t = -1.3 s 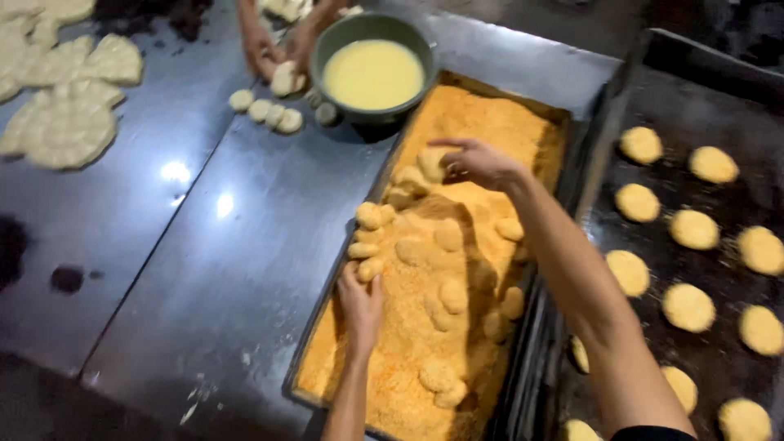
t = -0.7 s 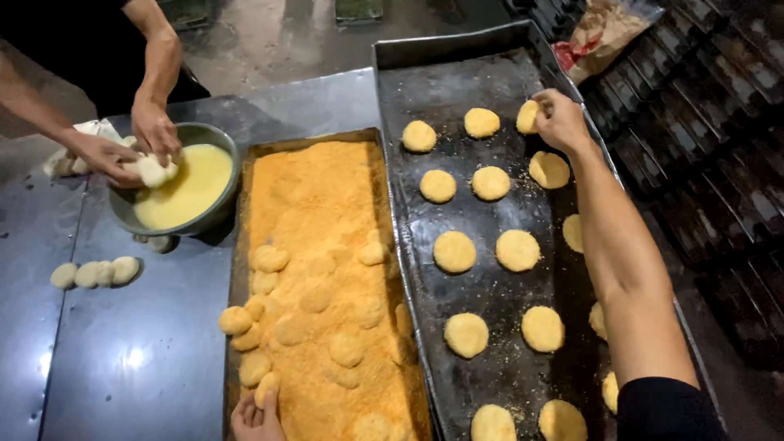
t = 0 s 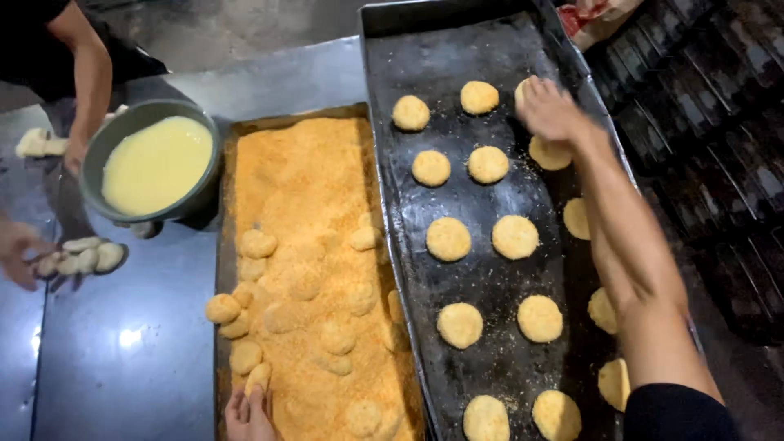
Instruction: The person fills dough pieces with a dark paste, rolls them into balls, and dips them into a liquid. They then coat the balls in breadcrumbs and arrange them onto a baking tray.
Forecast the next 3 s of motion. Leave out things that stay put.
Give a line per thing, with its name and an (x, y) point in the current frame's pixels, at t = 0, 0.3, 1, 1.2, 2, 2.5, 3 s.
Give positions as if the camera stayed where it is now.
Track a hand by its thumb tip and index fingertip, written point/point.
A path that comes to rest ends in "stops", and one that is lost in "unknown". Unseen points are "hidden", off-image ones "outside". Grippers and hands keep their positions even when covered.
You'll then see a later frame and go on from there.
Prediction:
breadcrumb-coated dough ball: (526, 93) (535, 119) stops
breadcrumb-coated dough ball: (257, 379) (267, 381) (262, 334) (275, 307) (378, 64) (392, 92) (392, 92)
breadcrumb-coated dough ball: (223, 309) (223, 309) (223, 309) (223, 309) (223, 309) (244, 325) (298, 228)
left hand: (255, 387)/(242, 392) (253, 388)/(264, 371) (268, 323)/(291, 300) (302, 303)/(307, 274) (232, 395)/(235, 377) (212, 406)/(196, 403) (239, 362)/(234, 342)
right hand: (520, 95)/(528, 72) (496, 91)/(505, 64) (295, 321)/(276, 281) (308, 314)/(279, 267) (378, 80)/(396, 69) (221, 366)/(207, 342) (261, 257)/(246, 245)

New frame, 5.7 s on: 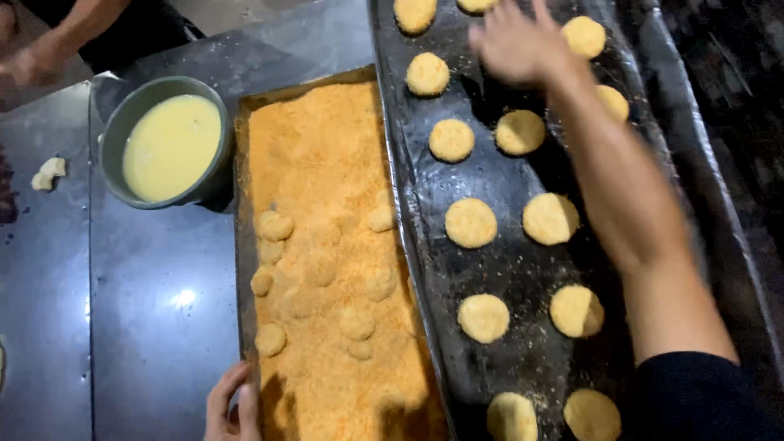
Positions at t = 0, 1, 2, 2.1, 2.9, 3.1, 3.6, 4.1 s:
dark metal baking tray: (545, 196) (545, 196) (552, 256) (549, 248) (526, 253) (543, 252) (574, 277) (599, 205)
left hand: (249, 384)/(245, 370) outside outside outside outside outside outside outside
right hand: (474, 50)/(491, 16) (568, 161)/(565, 128) outside outside outside outside outside outside

